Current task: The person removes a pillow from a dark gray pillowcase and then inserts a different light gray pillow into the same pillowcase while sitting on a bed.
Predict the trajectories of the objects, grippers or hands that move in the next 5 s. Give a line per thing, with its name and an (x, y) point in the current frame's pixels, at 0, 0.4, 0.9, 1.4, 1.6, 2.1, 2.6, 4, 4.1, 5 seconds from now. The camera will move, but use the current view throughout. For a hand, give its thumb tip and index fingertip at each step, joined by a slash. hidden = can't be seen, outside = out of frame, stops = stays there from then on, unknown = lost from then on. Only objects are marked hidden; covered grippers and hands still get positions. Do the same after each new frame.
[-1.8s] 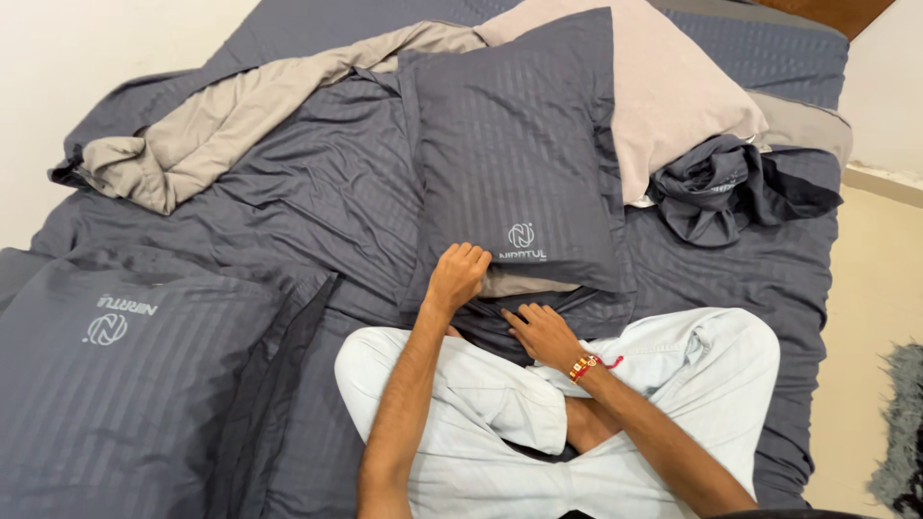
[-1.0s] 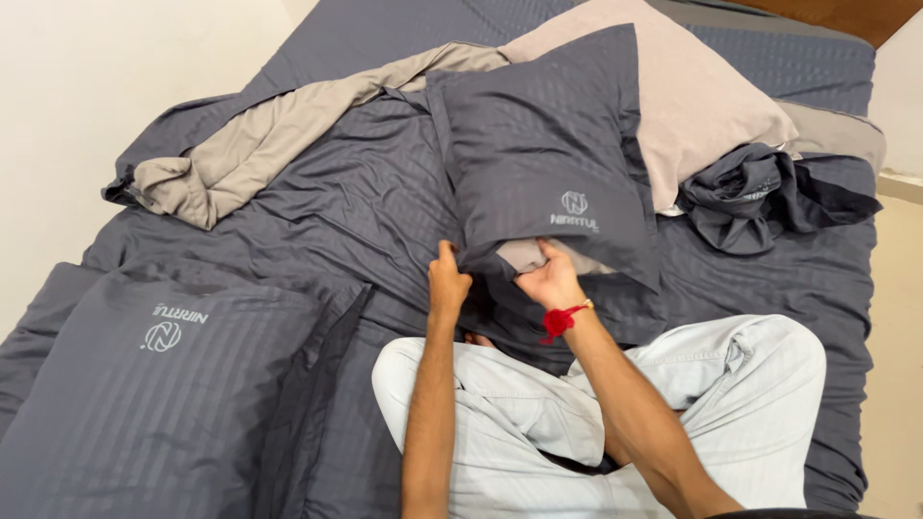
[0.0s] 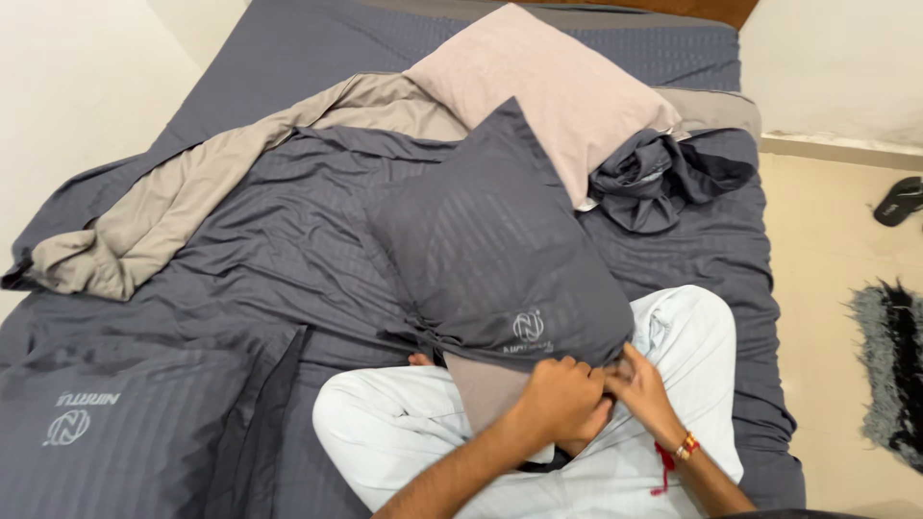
dark gray striped pillowcase: (498, 252) (484, 231) (449, 240) (473, 263) (423, 298) (437, 306) (425, 280) (342, 277) (295, 282) (270, 49)
light gray pillow: (493, 383) (526, 322) (547, 328) (544, 370) (579, 329) (574, 279) (605, 269) (634, 195) (645, 149) (434, 277)
left hand: (608, 408)/(594, 385) (527, 345)/(524, 348) (529, 439)/(504, 427) (389, 259)/(393, 274) (409, 338)/(410, 357) (356, 270)/(337, 273) (234, 239)/(236, 246) outside outside (185, 72)/(177, 53)
right hand: (600, 372)/(608, 343) (643, 259)/(641, 248) (545, 223)/(537, 212) (611, 397)/(595, 393) (604, 317)/(615, 301) (565, 228)/(578, 225) (637, 226)/(644, 218) (679, 199)/(682, 177) (685, 160)/(685, 143) (459, 338)/(481, 323)

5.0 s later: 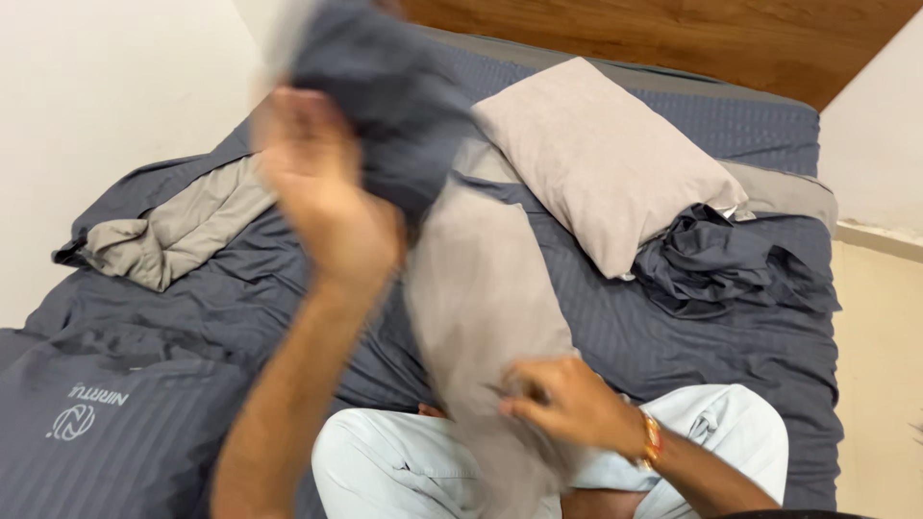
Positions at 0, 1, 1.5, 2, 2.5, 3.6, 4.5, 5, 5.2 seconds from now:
dark gray striped pillowcase: (387, 101) (605, 363) (596, 91) (589, 124) stops
light gray pillow: (490, 332) (469, 334) (439, 218) (450, 255) (487, 365) outside stops
dark gray striped pillowcase: (714, 264) (714, 264) (714, 264) (703, 284) (747, 226) (454, 351) (491, 518) (471, 406) (604, 404)
left hand: (315, 120)/(310, 101) (447, 328)/(438, 326) (418, 283)/(397, 284) (497, 343)/(497, 297) (519, 427)/(515, 424) (367, 316)/(369, 326) (249, 158)/(243, 145) (636, 421)/(655, 376) (468, 388)/(483, 319)
right hand: (509, 404)/(533, 391) (609, 342)/(585, 334) (621, 189)/(646, 77) (716, 321)/(712, 286) (763, 254)/(770, 236) (559, 345)/(563, 344) (665, 335)/(670, 350) (559, 380)/(581, 335) (648, 383)/(687, 338)

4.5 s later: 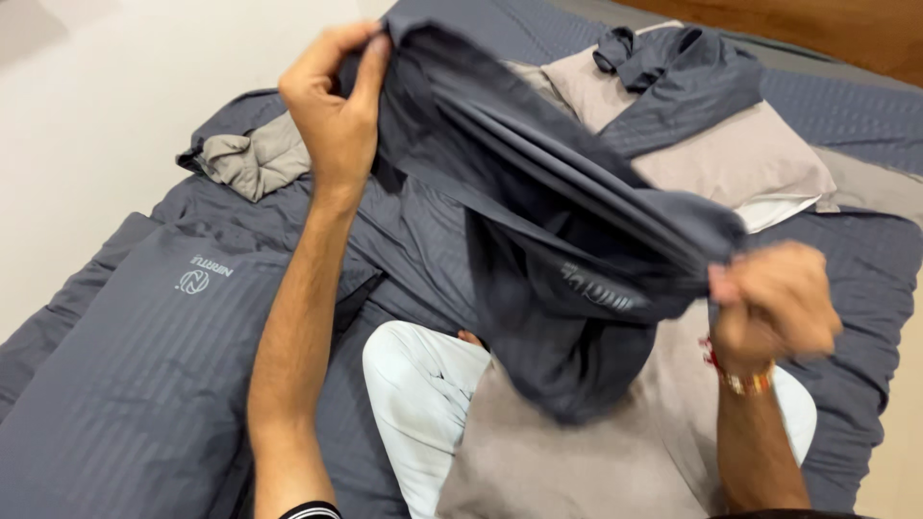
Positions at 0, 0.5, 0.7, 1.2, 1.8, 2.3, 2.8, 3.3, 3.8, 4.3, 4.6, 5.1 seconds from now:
light gray pillow: (598, 454) (598, 454) (598, 454) (598, 454) (598, 454) (598, 454) (598, 454) (598, 454) (542, 335) (530, 340) (430, 293) (510, 242)
dark gray striped pillowcase: (555, 238) (530, 265) (644, 320) (609, 291) (622, 371) outside (537, 152) (539, 158) (546, 153) (533, 156) (528, 147) (531, 132)
left hand: (382, 46)/(379, 34) (671, 316)/(697, 279) (519, 299)/(542, 240) (559, 319)/(561, 284) (487, 359)/(495, 321) outside (477, 229)/(466, 224) (468, 228)/(458, 212) (470, 238)/(463, 220) (475, 253)/(469, 225) (483, 238)/(478, 237) (480, 232)/(474, 227)
right hand: (716, 265)/(718, 280) (604, 305)/(633, 268) (690, 330)/(740, 294) (646, 358)/(647, 330) (812, 381)/(808, 353) outside (654, 221)/(656, 208) (554, 308)/(571, 289) (557, 263)/(583, 237) (629, 318)/(635, 307) (557, 271)/(558, 259) (498, 251)/(492, 242)

